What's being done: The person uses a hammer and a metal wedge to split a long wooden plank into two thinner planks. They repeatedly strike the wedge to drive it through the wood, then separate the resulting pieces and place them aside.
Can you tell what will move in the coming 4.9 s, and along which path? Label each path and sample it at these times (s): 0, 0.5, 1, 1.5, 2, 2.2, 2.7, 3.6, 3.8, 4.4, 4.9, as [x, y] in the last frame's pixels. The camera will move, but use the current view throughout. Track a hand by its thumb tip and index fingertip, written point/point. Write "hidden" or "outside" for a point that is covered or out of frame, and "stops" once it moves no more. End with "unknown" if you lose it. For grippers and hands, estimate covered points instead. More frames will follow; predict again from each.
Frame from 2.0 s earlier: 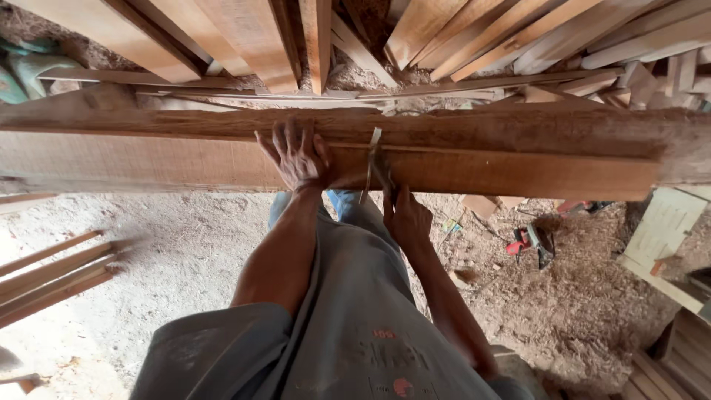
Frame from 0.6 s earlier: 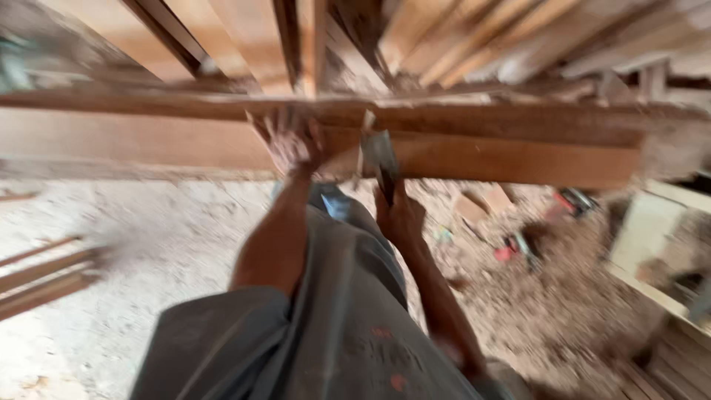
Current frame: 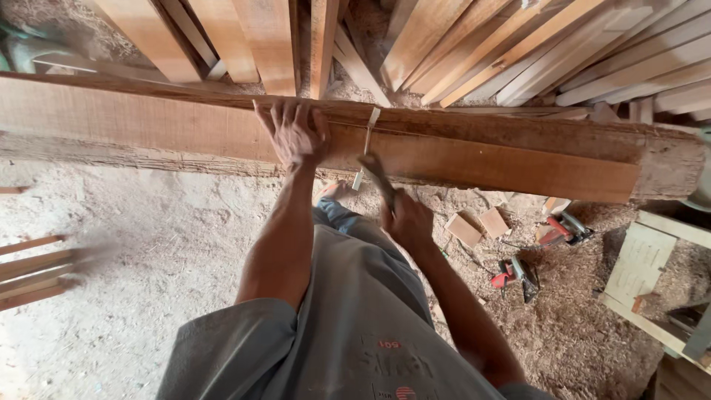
long wooden plank bundle tied with a strap: [339, 146] [339, 146] [339, 146] [339, 146] [339, 146] [341, 144] [389, 198] [390, 186] [371, 177] [446, 177] [401, 187]
hatchet-like hammer with dark metal head: [377, 176] [442, 250] [499, 279] [600, 284] outside outside [707, 195] [683, 189] [690, 194] outside outside
left hand: [315, 106]/[308, 106] [275, 173]/[275, 165] [358, 329]/[364, 331] [425, 253]/[423, 254] [581, 134]/[528, 174] [582, 149]/[525, 182] outside/[686, 251] outside outside/[709, 273] [684, 190]/[636, 179] [677, 219]/[612, 213]
right hand: [382, 195]/[392, 190] [422, 236]/[423, 222] [467, 266]/[469, 255] [542, 263]/[546, 255] [638, 210]/[646, 220] [659, 183]/[675, 190] [612, 173]/[609, 161] [596, 174]/[594, 157] [599, 173]/[604, 149] outside outside

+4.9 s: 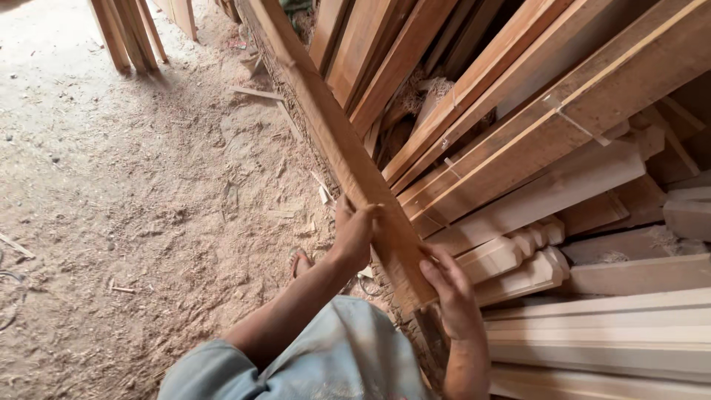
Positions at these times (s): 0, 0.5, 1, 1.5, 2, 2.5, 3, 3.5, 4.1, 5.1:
long wooden plank bundle tied with a strap: [306, 83] [317, 71] [312, 92] [300, 68] [298, 56] [285, 52] [280, 56] [284, 53] [314, 103] [314, 105]
left hand: [378, 206]/[359, 190] [373, 196]/[356, 147] [357, 178]/[339, 131] [348, 183]/[330, 130] [354, 191]/[331, 135] [324, 171]/[330, 174] [287, 139]/[310, 142] [343, 183]/[332, 163] [385, 241]/[388, 251] [322, 136]/[321, 143]
right hand: [421, 266]/[416, 249] [451, 212]/[407, 185] [438, 194]/[389, 162] [425, 198]/[381, 168] [425, 197]/[380, 170] [401, 253]/[380, 206] [418, 278]/[410, 204] [470, 219]/[431, 195] [421, 249]/[430, 267] [401, 216]/[407, 232]

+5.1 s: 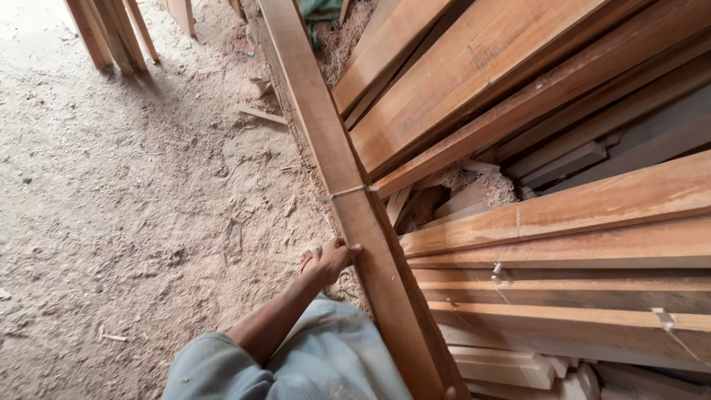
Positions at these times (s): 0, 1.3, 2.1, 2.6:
long wooden plank bundle tied with a strap: [347, 187] [340, 179] [322, 147] [319, 148]
left hand: [359, 245]/[354, 243] [322, 154]/[296, 157] [322, 146]/[291, 163] [324, 147]/[293, 166]
right hand: [444, 353]/[446, 364] [361, 202]/[377, 199] [337, 137]/[360, 151] [337, 139]/[360, 151]

